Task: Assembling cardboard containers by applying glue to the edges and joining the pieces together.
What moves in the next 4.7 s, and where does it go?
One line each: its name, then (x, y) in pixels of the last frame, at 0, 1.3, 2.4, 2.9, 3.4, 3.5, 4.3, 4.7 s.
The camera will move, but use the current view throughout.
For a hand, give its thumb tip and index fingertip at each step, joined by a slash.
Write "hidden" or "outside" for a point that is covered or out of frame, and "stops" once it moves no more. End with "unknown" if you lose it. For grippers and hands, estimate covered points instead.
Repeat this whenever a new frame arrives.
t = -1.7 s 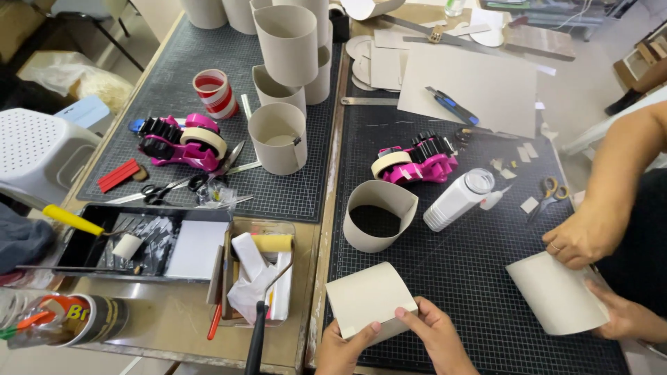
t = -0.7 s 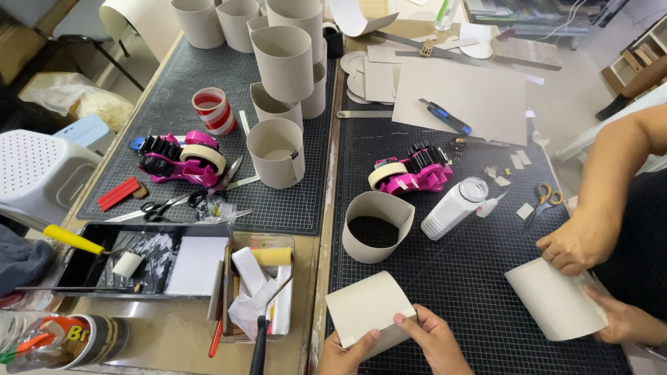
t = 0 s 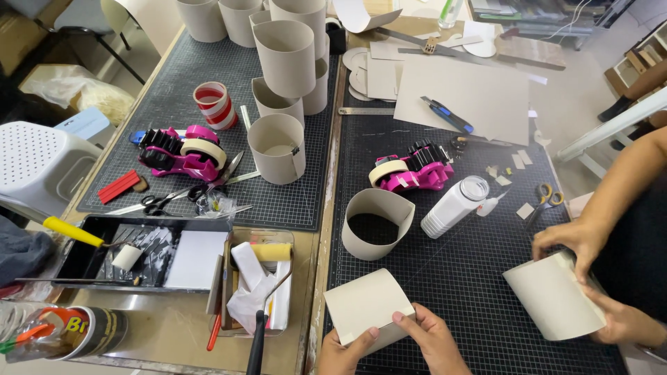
teardrop-shaped cardboard tube: (368, 308) (371, 312) (371, 313) (369, 314) (391, 289) (414, 280) (441, 264) (441, 264)
left hand: (375, 329)/(372, 315) (376, 335)/(375, 322) (376, 336)/(375, 321) (375, 335)/(374, 319) (414, 337)/(411, 336) (427, 327)/(422, 334) (372, 199)/(380, 182) (303, 166)/(290, 137)
right hand: (396, 314)/(388, 318) (399, 321)/(390, 320) (398, 321)/(389, 321) (400, 322)/(392, 323) (471, 305)/(456, 299) (478, 305)/(465, 300) (462, 326)/(467, 323) (442, 328)/(459, 316)

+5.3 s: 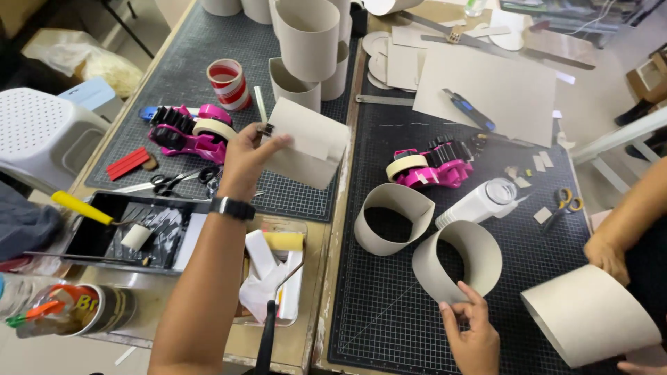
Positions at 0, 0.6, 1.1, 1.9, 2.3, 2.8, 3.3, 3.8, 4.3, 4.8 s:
teardrop-shaped cardboard tube: (456, 265) (465, 268) (496, 290) (490, 292) stops
cardboard tube with taped seam and base: (304, 143) (341, 216) (415, 322) (393, 335) (396, 341) (393, 340) (393, 338) (393, 340) (396, 337) (395, 328)
black binder clip: (267, 129) (284, 200) (370, 309) (363, 295) (362, 305) (358, 312) (357, 308) (356, 304) hidden hidden
narrow cardboard strip: (302, 144) (326, 214) (422, 325) (399, 327) (397, 328) (394, 338) (392, 333) (391, 334) (395, 338) (398, 331)
left hand: (288, 140)/(280, 132) (302, 208)/(298, 193) (393, 318)/(389, 313) (375, 315)/(369, 285) (376, 321)/(364, 284) (377, 328)/(364, 284) (375, 326)/(355, 277) (376, 325)/(348, 270) (380, 332)/(355, 272) (381, 320)/(369, 283)
right hand: (443, 309)/(460, 284) (462, 302)/(467, 290) (513, 331)/(527, 317) (390, 313)/(388, 301) (358, 304)/(363, 299) (348, 315)/(351, 308) (344, 311)/(346, 307) (346, 303)/(346, 297) (354, 275)/(350, 274) (414, 301)/(413, 298)

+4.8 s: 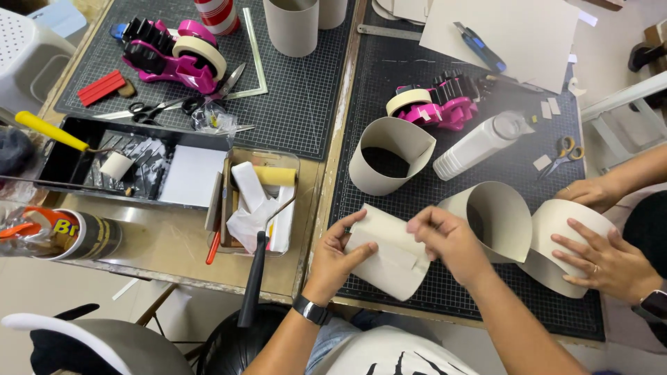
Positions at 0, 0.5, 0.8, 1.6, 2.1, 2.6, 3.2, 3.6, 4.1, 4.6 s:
cardboard tube with taped seam and base: (389, 253) (381, 245) (380, 246) (374, 240) (381, 245) stops
narrow cardboard strip: (392, 255) (377, 246) (375, 248) (359, 229) (374, 231) (448, 247) (431, 267) stops
left hand: (375, 245)/(365, 211) (348, 229)/(353, 217) (344, 225)/(353, 219) (366, 249)/(353, 216) (370, 241)/(345, 211) (365, 243)/(341, 212) (365, 235)/(352, 210) (366, 231)/(362, 212) (366, 231)/(363, 214) (364, 234)/(357, 213)
right hand: (410, 228)/(409, 226) (391, 249)/(393, 242) (391, 254)/(393, 247) (368, 236)/(373, 228) (380, 212)/(380, 218) (453, 245)/(441, 247) (434, 249)/(423, 239) (424, 241)/(426, 233) (418, 242)/(415, 227) (401, 247)/(401, 237)

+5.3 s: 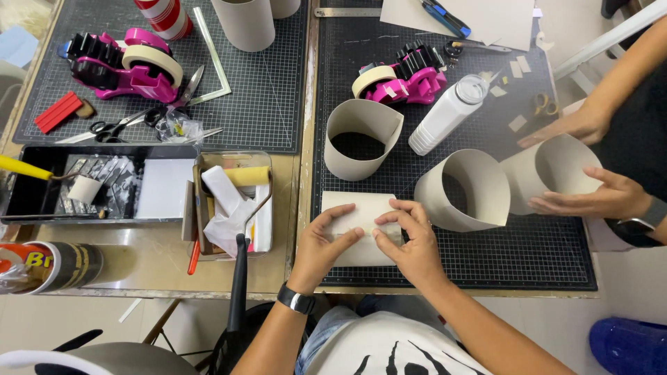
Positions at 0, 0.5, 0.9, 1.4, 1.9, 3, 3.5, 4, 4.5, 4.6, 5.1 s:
left hand: (361, 229)/(354, 207) (351, 223)/(340, 194) (326, 221)/(318, 191) (344, 225)/(330, 190) (371, 232)/(355, 196) (344, 221)/(346, 195) (347, 240)/(319, 203) (362, 233)/(315, 190) (367, 227)/(329, 184) (368, 227)/(330, 184) (371, 223)/(336, 183)
right hand: (375, 234)/(379, 224) (423, 222)/(420, 202) (428, 223)/(418, 208) (419, 227)/(415, 212) (387, 239)/(387, 234) (377, 232)/(379, 235) (378, 234)/(378, 237) (377, 237)/(377, 238) (439, 221)/(419, 210) (442, 227)/(424, 213) (436, 237)/(418, 225)

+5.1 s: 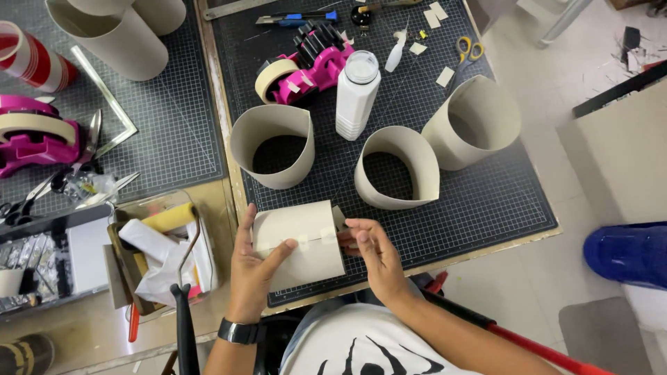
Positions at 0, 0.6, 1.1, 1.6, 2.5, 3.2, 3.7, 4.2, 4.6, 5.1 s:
cardboard tube with taped seam and base: (298, 245) (294, 246) (292, 250) (293, 250) (295, 254) (285, 264) (278, 269) (278, 267) (277, 264) (274, 262)
left hand: (291, 241)/(252, 206) (287, 244)/(248, 207) (292, 249)/(270, 215) (289, 250)/(253, 212) (290, 253)/(249, 216) (284, 266)/(254, 216) (273, 267)/(228, 226) (270, 264)/(236, 233) (270, 261)/(236, 227) (267, 258)/(235, 224)
right hand: (363, 235)/(349, 224) (399, 147)/(401, 145) (372, 165)/(367, 163) (346, 232)/(345, 221) (355, 245)/(356, 235) (347, 248)/(352, 238) (353, 249)/(356, 243) (354, 250)/(358, 243) (330, 222)/(342, 222) (263, 50)/(253, 51)

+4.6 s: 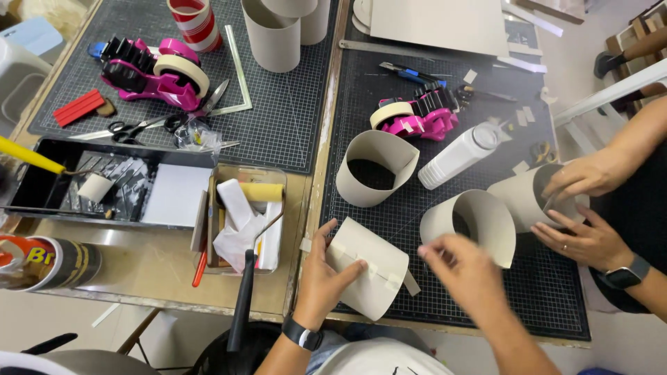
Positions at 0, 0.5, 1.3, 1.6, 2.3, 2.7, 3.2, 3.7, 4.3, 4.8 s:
right hand: (422, 250)/(429, 254) (421, 92)/(412, 89) (419, 122)/(428, 124) (419, 122)/(422, 123) (391, 270)/(394, 274) (391, 273)/(399, 277) (390, 274)/(398, 281) (386, 270)/(398, 277) (386, 267)/(395, 260) (386, 294)/(394, 254)

